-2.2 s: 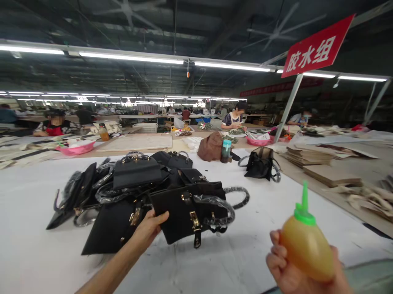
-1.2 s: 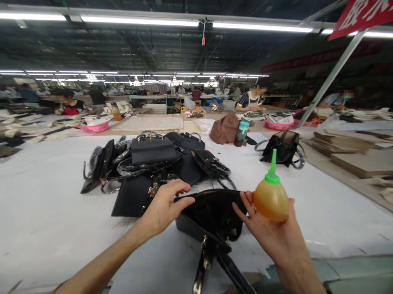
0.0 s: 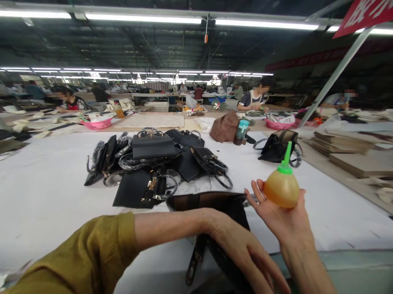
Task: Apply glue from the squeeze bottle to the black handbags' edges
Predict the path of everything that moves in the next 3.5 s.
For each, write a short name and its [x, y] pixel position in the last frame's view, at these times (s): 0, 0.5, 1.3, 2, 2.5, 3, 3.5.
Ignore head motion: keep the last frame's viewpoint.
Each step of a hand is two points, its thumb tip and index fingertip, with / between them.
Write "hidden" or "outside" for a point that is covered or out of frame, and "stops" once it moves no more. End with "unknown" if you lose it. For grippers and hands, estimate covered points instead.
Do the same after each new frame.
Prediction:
glue squeeze bottle with green nozzle: [282, 187] [275, 186] [245, 224] [242, 213] [298, 209] [231, 170] [234, 178]
black handbag with wrapped handles: [212, 214] [199, 252] [183, 260] [198, 243] [173, 206] [179, 223] [178, 227]
left hand: outside [239, 251]/[220, 224] outside/[145, 253] [178, 189]/[178, 186] [206, 173]/[207, 172] [205, 185]/[211, 184] [181, 224]/[195, 228]
right hand: [300, 189]/[269, 178] [294, 185]/[266, 179] [257, 217]/[239, 214] [252, 210]/[236, 206] [315, 202]/[277, 189] [248, 162]/[223, 161] [252, 167]/[227, 165]

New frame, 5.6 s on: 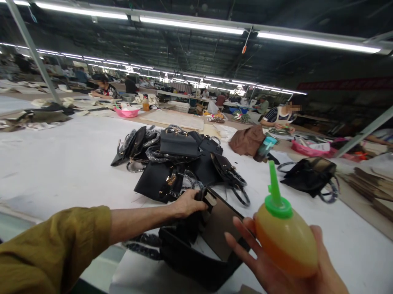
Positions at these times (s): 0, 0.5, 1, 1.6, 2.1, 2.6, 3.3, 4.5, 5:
glue squeeze bottle with green nozzle: [286, 235] [348, 259] [309, 259] [280, 237] [276, 241] [276, 243] [268, 262] [268, 260] [265, 247]
black handbag with wrapped handles: [203, 241] [198, 238] [185, 235] [184, 233] [181, 231] [182, 234] [182, 231] [202, 222] [202, 236]
left hand: [208, 209]/[210, 205] [221, 197]/[220, 198] [213, 209]/[212, 204] [212, 209]/[211, 204] [211, 206]/[209, 203] [210, 207]/[209, 205] [210, 207]/[209, 205] [216, 205]/[214, 198] [221, 218]/[220, 207]
right hand: [308, 222]/[265, 214] [373, 259]/[328, 233] [312, 265]/[312, 237] [280, 239]/[286, 222] [278, 242]/[282, 227] [278, 243]/[279, 228] [269, 265]/[269, 243] [270, 259]/[270, 244] [266, 247]/[271, 236]

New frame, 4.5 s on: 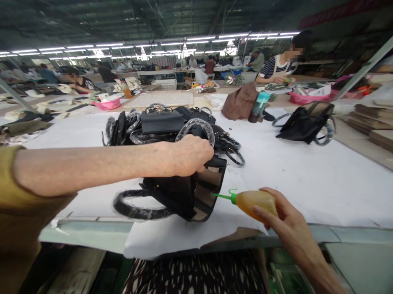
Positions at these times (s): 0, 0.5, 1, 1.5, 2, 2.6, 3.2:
glue squeeze bottle with green nozzle: [255, 205] [255, 195] [252, 198] [250, 206] [248, 213] [248, 221] [247, 235]
black handbag with wrapped handles: [187, 188] [191, 199] [190, 203] [189, 207] [189, 207] [189, 206] [190, 211]
left hand: [200, 170]/[198, 164] [208, 180]/[206, 171] [206, 186]/[204, 178] [203, 188]/[204, 180] [204, 190]/[204, 181] [205, 190]/[203, 183] [203, 196]/[203, 186]
right hand: [255, 204]/[258, 192] [254, 195]/[260, 186] [251, 199]/[255, 188] [248, 205]/[251, 193] [247, 211]/[248, 201] [247, 218]/[248, 208] [245, 231]/[244, 219]

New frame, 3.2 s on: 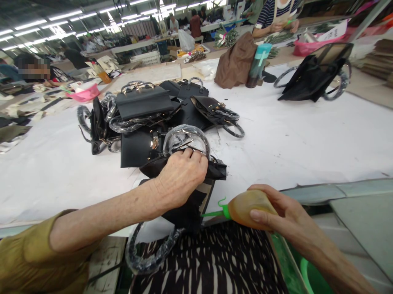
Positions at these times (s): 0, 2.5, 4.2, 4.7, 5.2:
glue squeeze bottle with green nozzle: [251, 210] [257, 247] hidden outside [230, 82]
black handbag with wrapped handles: [186, 196] [181, 195] [177, 152] [198, 150] [195, 165]
left hand: [200, 177]/[198, 167] [202, 177]/[200, 168] [212, 136]/[213, 141] [208, 205]/[201, 212] [197, 217]/[189, 231]
right hand: [249, 207]/[247, 193] [259, 240]/[254, 226] unknown

